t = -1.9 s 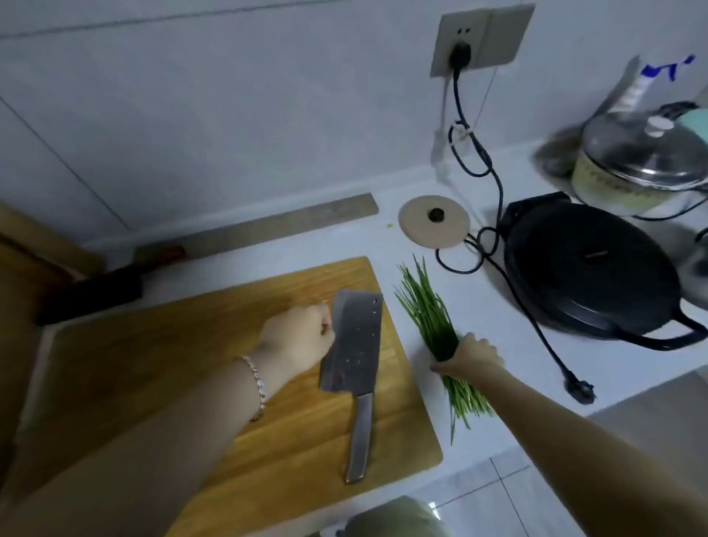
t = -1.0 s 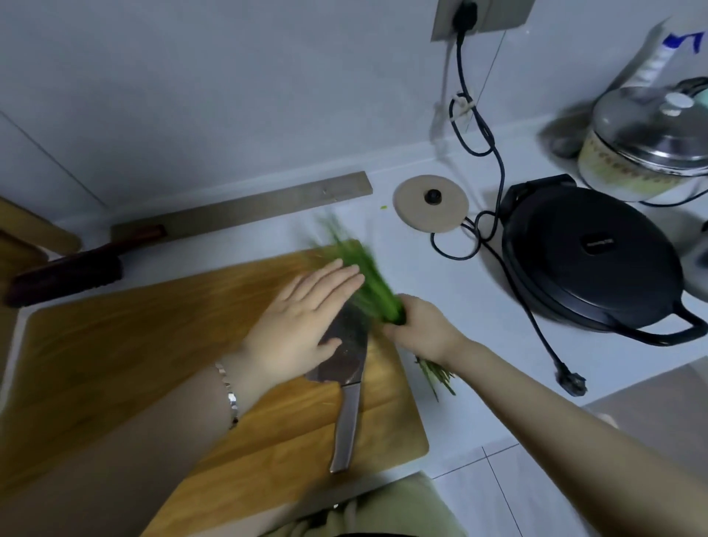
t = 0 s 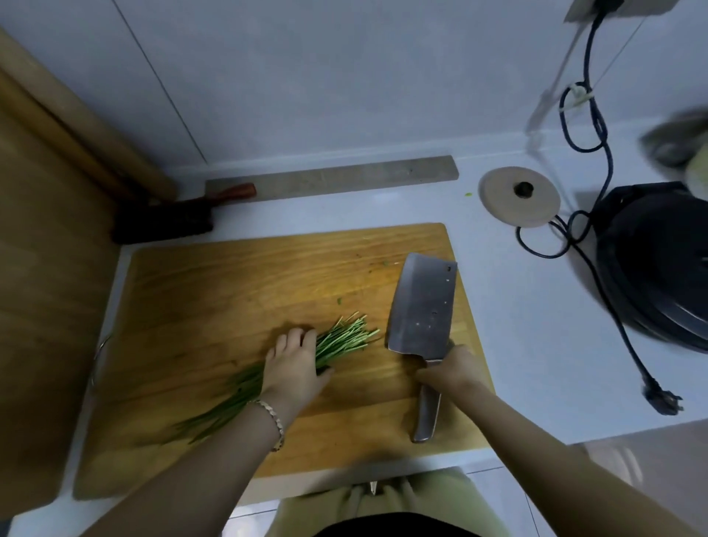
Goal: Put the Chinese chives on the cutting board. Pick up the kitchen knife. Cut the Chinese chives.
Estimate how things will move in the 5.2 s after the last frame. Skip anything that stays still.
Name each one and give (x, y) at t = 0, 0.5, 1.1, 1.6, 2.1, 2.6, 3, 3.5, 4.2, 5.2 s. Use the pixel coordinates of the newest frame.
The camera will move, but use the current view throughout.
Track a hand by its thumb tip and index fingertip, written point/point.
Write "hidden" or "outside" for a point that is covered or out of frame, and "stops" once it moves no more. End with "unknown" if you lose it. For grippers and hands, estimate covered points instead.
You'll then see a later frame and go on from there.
bunch of green Chinese chives: (277, 373) (277, 375) (267, 384) (271, 385) (271, 384) (270, 387) (268, 385) (268, 388) stops
steel kitchen cleaver: (425, 329) (427, 313) (369, 332) (371, 315) (352, 323) (348, 321) (355, 318) (362, 323) (350, 319) (352, 329)
left hand: (333, 360)/(315, 323) (334, 352)/(319, 322) (330, 348)/(322, 322) (332, 341)/(324, 317) (329, 344)/(323, 317) (328, 356)/(326, 343) (328, 349)/(327, 338) (325, 339)/(324, 331) (326, 359)/(328, 347) (320, 357)/(318, 340)
right hand: (415, 375)/(433, 364) (441, 350)/(446, 351) (387, 367)/(392, 367) (387, 331)/(407, 363) (375, 340)/(384, 377) (365, 336)/(376, 364) (374, 326)/(377, 355) (385, 332)/(394, 370) (368, 341)/(375, 372) (374, 346)/(382, 383)

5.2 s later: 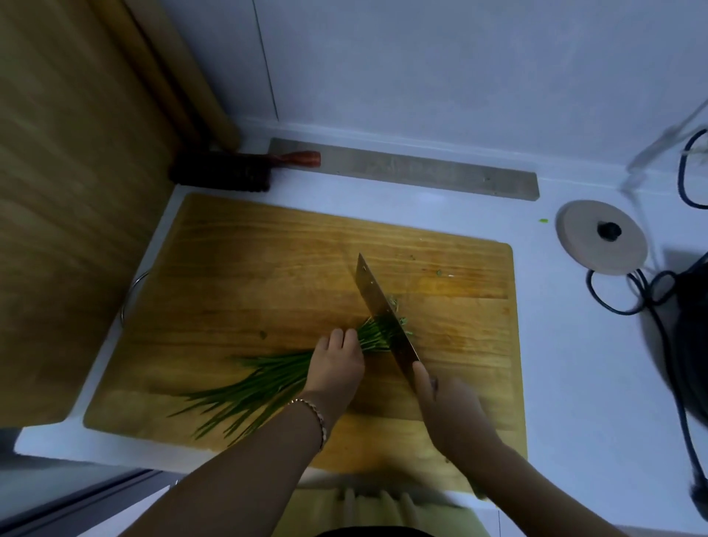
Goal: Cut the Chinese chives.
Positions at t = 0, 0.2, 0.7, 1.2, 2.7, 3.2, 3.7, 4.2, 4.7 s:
steel kitchen cleaver: (397, 338) (391, 334) (389, 314) (401, 330) (418, 328) (417, 337) (402, 351) (398, 348) (421, 326)
left hand: (350, 353)/(351, 334) (347, 354)/(355, 329) (350, 382)/(341, 352) (351, 348)/(348, 319) (362, 346)/(344, 320) (342, 354)/(348, 324) (349, 357)/(353, 336) (348, 352)/(356, 317) (343, 376)/(349, 363)
right hand: (416, 361)/(416, 404) (407, 359)/(410, 400) (403, 335)/(400, 371) (420, 350)/(419, 391) (437, 344)/(437, 387) (437, 359)/(440, 403) (419, 372)/(429, 417) (410, 373)/(419, 413) (439, 344)/(434, 385)

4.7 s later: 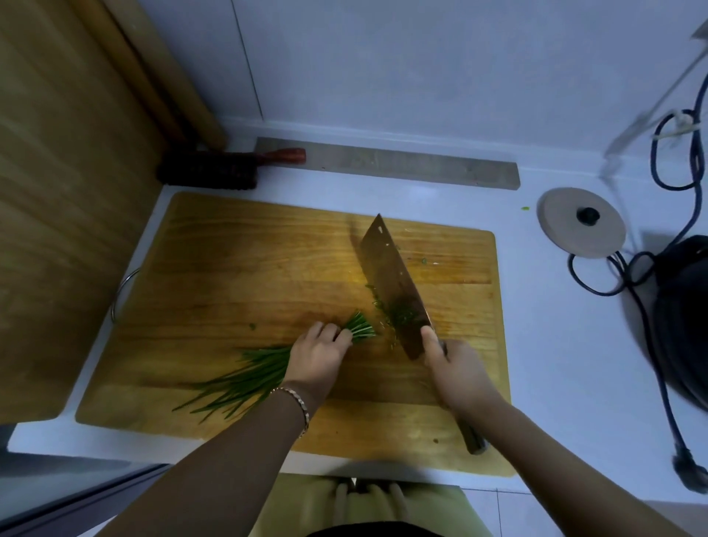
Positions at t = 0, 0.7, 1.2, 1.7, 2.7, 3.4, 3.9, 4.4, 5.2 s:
steel kitchen cleaver: (405, 309) (367, 318) (385, 314) (374, 332) (401, 318) (379, 336) (387, 320) (373, 331) (373, 319)
left hand: (333, 365)/(338, 351) (328, 377)/(337, 356) (322, 385)/(333, 349) (315, 391)/(333, 350) (320, 373)/(342, 338) (324, 381)/(340, 352) (327, 347)/(345, 315) (319, 381)/(337, 356) (327, 365)/(337, 344)
right hand: (423, 325)/(419, 366) (381, 343)/(392, 378) (398, 330)/(396, 370) (390, 351)/(402, 388) (418, 336)/(423, 376) (396, 358)/(410, 397) (404, 341)/(398, 376) (389, 350)/(398, 387) (390, 339)/(391, 376)

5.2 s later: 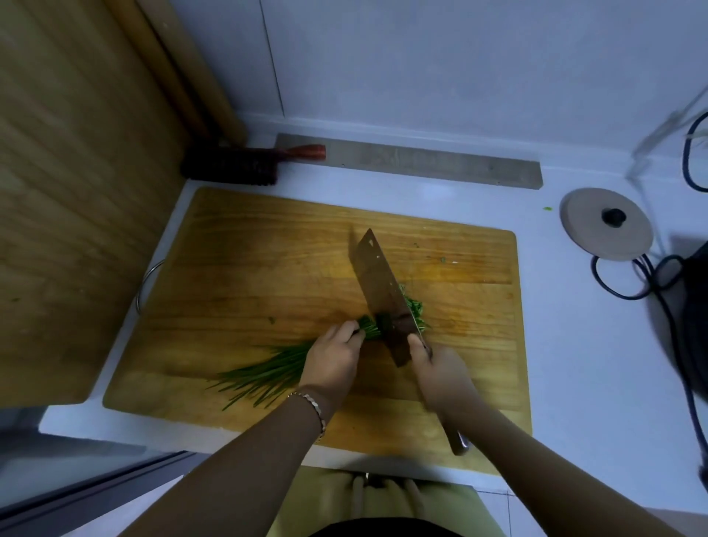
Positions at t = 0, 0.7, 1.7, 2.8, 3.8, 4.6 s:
steel kitchen cleaver: (393, 317) (396, 345) (415, 326) (386, 337) (394, 339) (384, 316)
left hand: (344, 361)/(354, 341) (332, 373)/(349, 349) (347, 344)/(355, 324) (346, 357)/(353, 334) (348, 371)/(353, 342) (342, 351)/(361, 313)
right hand: (409, 337)/(409, 374) (414, 364)/(424, 402) (436, 347)/(438, 387) (400, 365)/(411, 400) (410, 358)/(420, 398) (398, 339)/(402, 373)

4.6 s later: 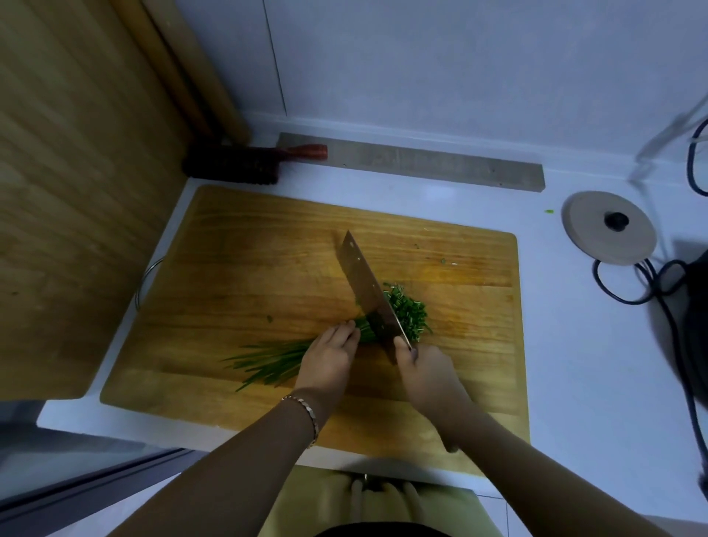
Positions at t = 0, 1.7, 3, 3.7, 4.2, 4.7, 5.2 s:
steel kitchen cleaver: (382, 317) (401, 329) (393, 326) (388, 341) (377, 337) (392, 330) (386, 342)
left hand: (340, 351)/(359, 313) (338, 339)/(340, 328) (325, 370)/(337, 343) (343, 351)/(355, 336) (353, 368)/(350, 350) (346, 347)/(350, 336) (352, 331)/(346, 325)
right hand: (396, 340)/(398, 374) (418, 354)/(424, 395) (408, 348)/(406, 380) (405, 367)/(411, 405) (386, 364)/(397, 397) (408, 353)/(409, 385) (405, 368)/(409, 400)

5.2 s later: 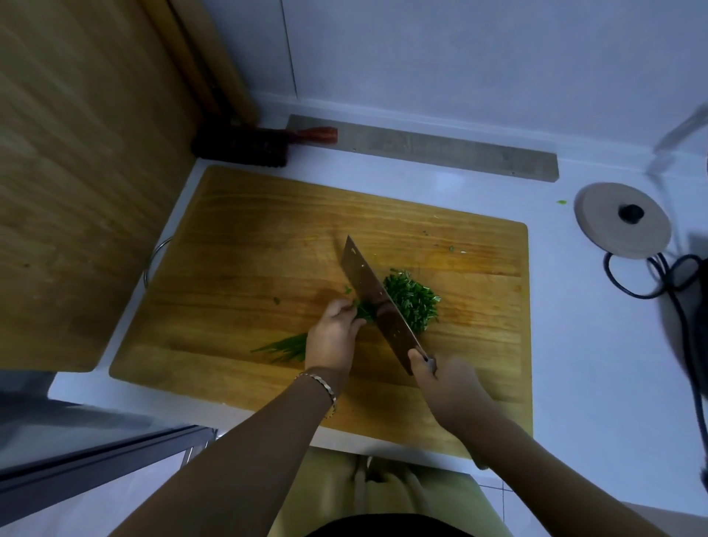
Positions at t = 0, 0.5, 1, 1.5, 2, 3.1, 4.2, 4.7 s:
bunch of green Chinese chives: (313, 337) (314, 339) (314, 336) (310, 337) (321, 335) (323, 332) (328, 332) (339, 329)
steel kitchen cleaver: (393, 326) (380, 317) (393, 325) (373, 318) (406, 319) (411, 319) (395, 311) (375, 333)
left hand: (358, 315)/(352, 309) (352, 338)/(354, 330) (351, 321)/(352, 322) (349, 348)/(352, 341) (340, 347)/(354, 328) (355, 323)/(356, 317) (349, 322)/(352, 321) (344, 334)/(337, 314)
right hand: (410, 351)/(414, 383) (395, 343)/(401, 373) (412, 353)/(414, 389) (386, 345)/(391, 374) (423, 346)/(427, 382) (427, 346)/(426, 379) (407, 335)/(404, 365) (391, 358)/(399, 390)

